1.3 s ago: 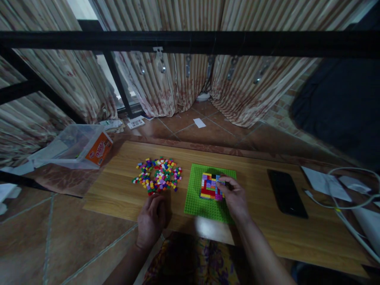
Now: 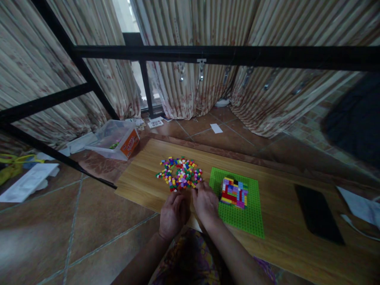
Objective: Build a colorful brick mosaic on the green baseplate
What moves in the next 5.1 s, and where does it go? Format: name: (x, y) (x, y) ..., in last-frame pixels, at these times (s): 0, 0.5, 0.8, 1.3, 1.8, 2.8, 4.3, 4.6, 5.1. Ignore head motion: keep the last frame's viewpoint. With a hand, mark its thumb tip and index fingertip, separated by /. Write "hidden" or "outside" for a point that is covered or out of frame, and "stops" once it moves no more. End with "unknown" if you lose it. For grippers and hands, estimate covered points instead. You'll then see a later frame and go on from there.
small lavender brick: hidden (230, 188) (243, 186) (241, 185) (245, 189) hidden hidden hidden hidden
small orange brick: hidden hidden hidden hidden hidden hidden (250, 200) (245, 191) (240, 188)
right hand: (195, 189)/(194, 188) (234, 198)/(227, 194) (249, 191)/(240, 187) (245, 190)/(237, 191) (248, 189)/(247, 187) (237, 187)/(237, 182) (250, 201)/(247, 199) (247, 193)/(242, 191) (240, 189)/(241, 186)

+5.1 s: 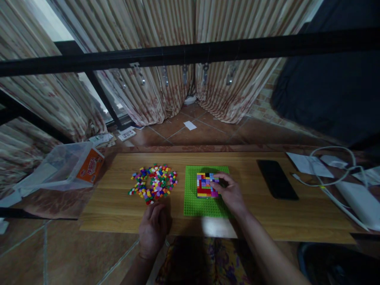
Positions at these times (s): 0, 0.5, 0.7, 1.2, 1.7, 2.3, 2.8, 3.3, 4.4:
left hand: (162, 212)/(166, 207) (163, 212)/(166, 208) (162, 213)/(167, 209) (164, 214)/(168, 210) (166, 212)/(170, 219) (194, 220)/(194, 232) (187, 207)/(185, 213) (186, 207)/(184, 211) (190, 208)/(188, 211)
right hand: (211, 182)/(213, 178) (211, 184)/(214, 178) (211, 183)/(214, 177) (170, 196)/(167, 195) (172, 214)/(167, 218) (194, 226)/(192, 232) (218, 184)/(212, 183) (219, 184)/(216, 183) (214, 179)/(216, 177)

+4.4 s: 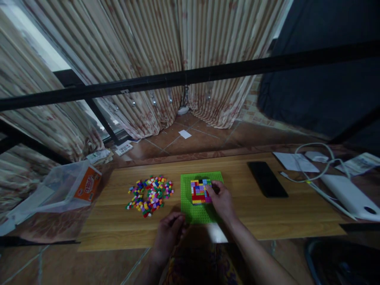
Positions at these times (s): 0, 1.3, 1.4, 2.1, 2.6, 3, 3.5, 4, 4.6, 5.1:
small yellow-orange brick: hidden (217, 202) (219, 197) (210, 187) stops
left hand: (186, 215)/(186, 218) (209, 205)/(210, 221) (207, 205)/(207, 218) (186, 208)/(184, 215) (185, 209)/(184, 215) stops
right hand: (208, 184)/(210, 182) (215, 205)/(216, 204) (216, 200)/(217, 200) (211, 189)/(211, 191) (212, 190)/(211, 191) (212, 189)/(211, 191) (214, 187)/(215, 191) (214, 189)/(212, 191) (212, 186)/(214, 187) (210, 185)/(212, 187)

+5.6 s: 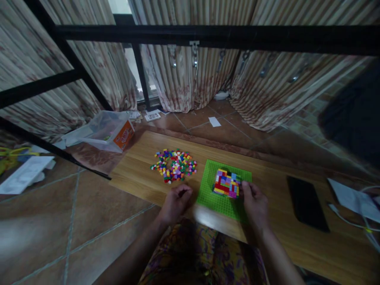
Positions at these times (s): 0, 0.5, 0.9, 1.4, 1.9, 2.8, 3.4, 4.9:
small red brick: hidden hidden (171, 178) (180, 181) (202, 199) (217, 207) (209, 202) (223, 179)
small white brick: hidden hidden hidden (230, 191) (204, 202) (222, 206) (242, 183) (240, 181)
left hand: (192, 191)/(192, 196) (172, 183)/(166, 179) (169, 183)/(170, 179) (179, 187)/(181, 186) (203, 202)/(199, 199) (219, 208)/(216, 207) (210, 202)/(207, 200) (223, 180)/(227, 180)
right hand: (243, 182)/(239, 185) (244, 186)/(240, 187) (245, 187)/(243, 186) (232, 196)/(228, 193) (203, 206)/(201, 201) (225, 206)/(220, 211) (244, 184)/(240, 186) (241, 180)/(236, 185)

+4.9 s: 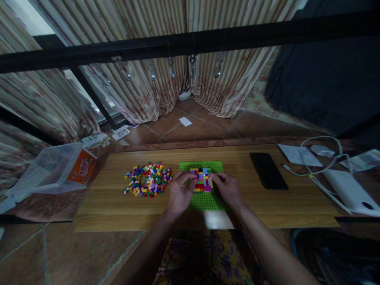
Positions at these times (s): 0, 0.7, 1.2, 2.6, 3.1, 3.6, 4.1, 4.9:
small purple brick: hidden hidden hidden hidden hidden (185, 182) (191, 179) (154, 199)
left hand: (195, 180)/(198, 179) (195, 179)/(197, 180) (195, 176)/(196, 180) (153, 191)/(154, 183) (151, 187)/(154, 185) (185, 183)/(188, 182) (190, 183)/(193, 181) (153, 203)/(159, 199)

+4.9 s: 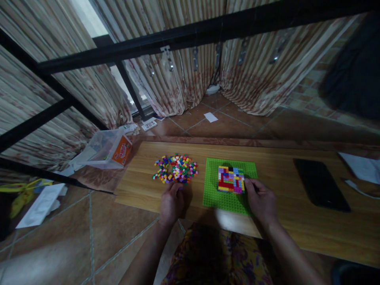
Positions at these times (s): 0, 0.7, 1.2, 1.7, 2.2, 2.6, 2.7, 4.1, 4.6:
left hand: (179, 191)/(184, 189) (187, 184)/(188, 185) (198, 186)/(201, 184) (224, 177)/(229, 176) (224, 178)/(224, 175) (222, 173)/(222, 174) (224, 173)/(223, 175) (187, 186)/(188, 182) (189, 183)/(190, 182)

